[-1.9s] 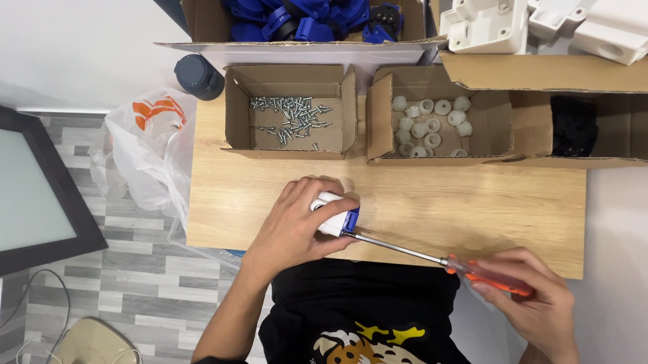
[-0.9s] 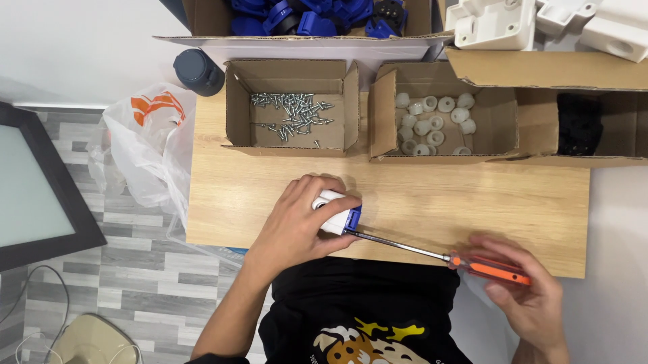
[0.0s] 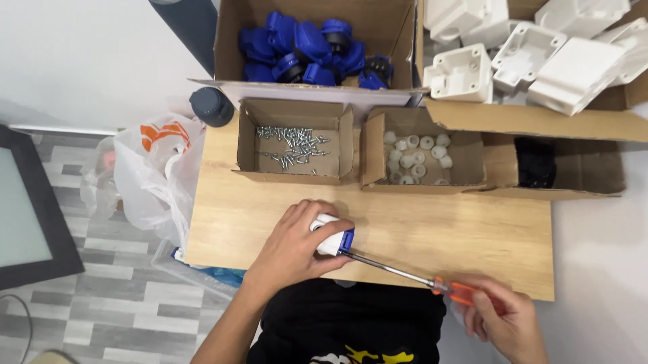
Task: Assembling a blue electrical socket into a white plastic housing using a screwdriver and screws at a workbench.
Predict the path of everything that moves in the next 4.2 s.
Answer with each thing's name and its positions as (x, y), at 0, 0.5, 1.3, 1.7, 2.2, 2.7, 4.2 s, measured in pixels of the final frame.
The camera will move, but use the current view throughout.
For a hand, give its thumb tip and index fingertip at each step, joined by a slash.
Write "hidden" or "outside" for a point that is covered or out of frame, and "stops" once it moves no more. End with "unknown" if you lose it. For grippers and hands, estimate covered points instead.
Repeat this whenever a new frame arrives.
orange-handled screwdriver: (433, 283) (439, 280) (441, 286) (442, 283) (441, 286) (439, 285) (469, 259)
right hand: (474, 292)/(454, 278) (465, 305)/(473, 299) (466, 313)/(474, 311) (471, 306)/(477, 285) (480, 298)/(471, 287) (488, 297)/(472, 281) (528, 281)/(532, 270)

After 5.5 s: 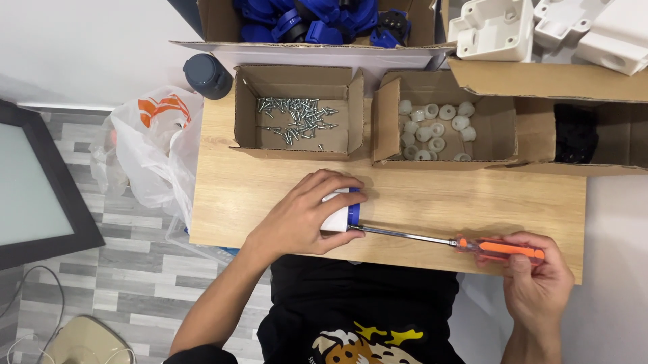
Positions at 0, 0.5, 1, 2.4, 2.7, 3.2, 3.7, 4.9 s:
left hand: (366, 235)/(365, 198) (364, 241)/(362, 201) (361, 239)/(363, 201) (358, 240)/(362, 202) (358, 241)/(356, 207) (357, 242)/(345, 218) (357, 242)/(345, 218) (356, 235)/(358, 214)
right hand: (518, 253)/(510, 241) (501, 240)/(510, 286) (494, 258)/(507, 239) (491, 259)/(499, 249) (497, 241)/(479, 239) (496, 272)/(505, 231) (497, 267)/(506, 258) (491, 275)/(502, 257)

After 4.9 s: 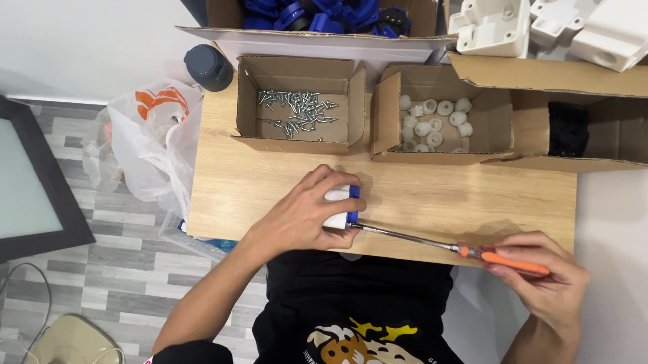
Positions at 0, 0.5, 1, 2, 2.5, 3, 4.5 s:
orange-handled screwdriver: (455, 248) (452, 244) (452, 248) (469, 209) (440, 203) stops
white plastic housing: (336, 206) (337, 207) (336, 206) (330, 207) (332, 204) (339, 207) (300, 194)
blue electrical socket: (353, 205) (355, 206) (354, 206) (355, 208) (355, 207) (356, 207) (381, 219)
left hand: (359, 228)/(361, 208) (360, 226)/(362, 207) (360, 226)/(362, 208) (319, 165)/(317, 170) (344, 199)/(349, 183) (335, 190)/(354, 175) (355, 243)/(366, 244)
right hand: (491, 269)/(501, 252) (494, 248)/(490, 241) (503, 250)/(488, 244) (499, 232)/(514, 230) (466, 228)/(475, 216) (350, 230)/(354, 183) (366, 241)/(392, 199)

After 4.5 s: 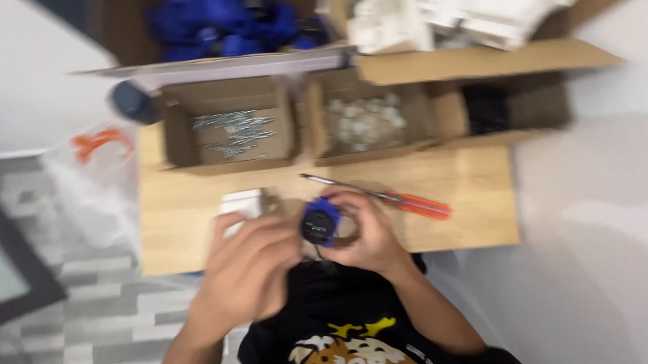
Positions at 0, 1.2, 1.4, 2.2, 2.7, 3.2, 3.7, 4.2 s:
orange-handled screwdriver: (379, 195) (379, 195) (379, 195) (379, 195) (379, 195) (379, 195) (403, 200) (430, 249)
blue electrical socket: (320, 223) (374, 244) (349, 217) (342, 206) (325, 208) (320, 214) (304, 212) (312, 228)
left hand: (283, 254)/(297, 252) (384, 272)/(373, 212) (362, 242)/(347, 190) (349, 229)/(333, 183) (338, 232)/(316, 181) (333, 237)/(321, 184) (307, 238)/(317, 198) (331, 237)/(331, 215)
right hand: (315, 246)/(330, 202) (374, 274)/(386, 223) (462, 225)/(461, 201) (543, 139)/(557, 129) (335, 223)/(331, 206) (369, 224)/(374, 213) (420, 215)/(430, 202) (450, 264)/(465, 248)

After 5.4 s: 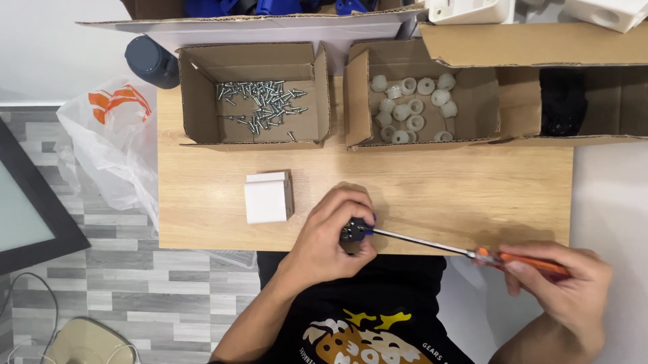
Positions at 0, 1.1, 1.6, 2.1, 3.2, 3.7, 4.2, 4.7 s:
orange-handled screwdriver: (472, 254) (470, 258) (477, 263) (466, 262) (501, 222) (422, 206) (397, 191) (396, 185)
blue electrical socket: (356, 229) (357, 228) (355, 227) (355, 228) (350, 215) (343, 206) (346, 207) (367, 211)
left hand: (366, 238)/(372, 224) (364, 240)/(370, 224) (363, 240)/(366, 226) (361, 242)/(367, 226) (373, 227)/(354, 196) (362, 219)/(338, 187) (367, 220)/(354, 184) (346, 215)/(368, 188)
right hand: (508, 262)/(507, 247) (492, 282)/(511, 261) (502, 288)/(523, 269) (485, 286)/(506, 269) (518, 246)/(546, 230) (434, 230)/(449, 216) (415, 215)/(425, 203) (354, 233)/(376, 185)

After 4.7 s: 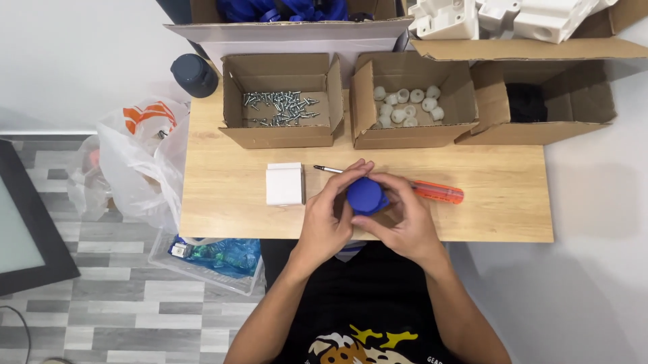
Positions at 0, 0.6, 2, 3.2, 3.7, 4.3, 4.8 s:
blue electrical socket: (367, 196) (376, 201) (358, 211) (359, 212) (361, 212) stops
left hand: (348, 200)/(368, 170) (384, 228)/(375, 174) (322, 177)/(346, 170) (323, 185)/(353, 182) (327, 188)/(354, 185) (333, 189)/(354, 187) (344, 198)/(357, 191)
right hand: (355, 220)/(373, 175) (363, 227)/(392, 169) (363, 243)/(364, 195) (365, 242)/(369, 196) stops

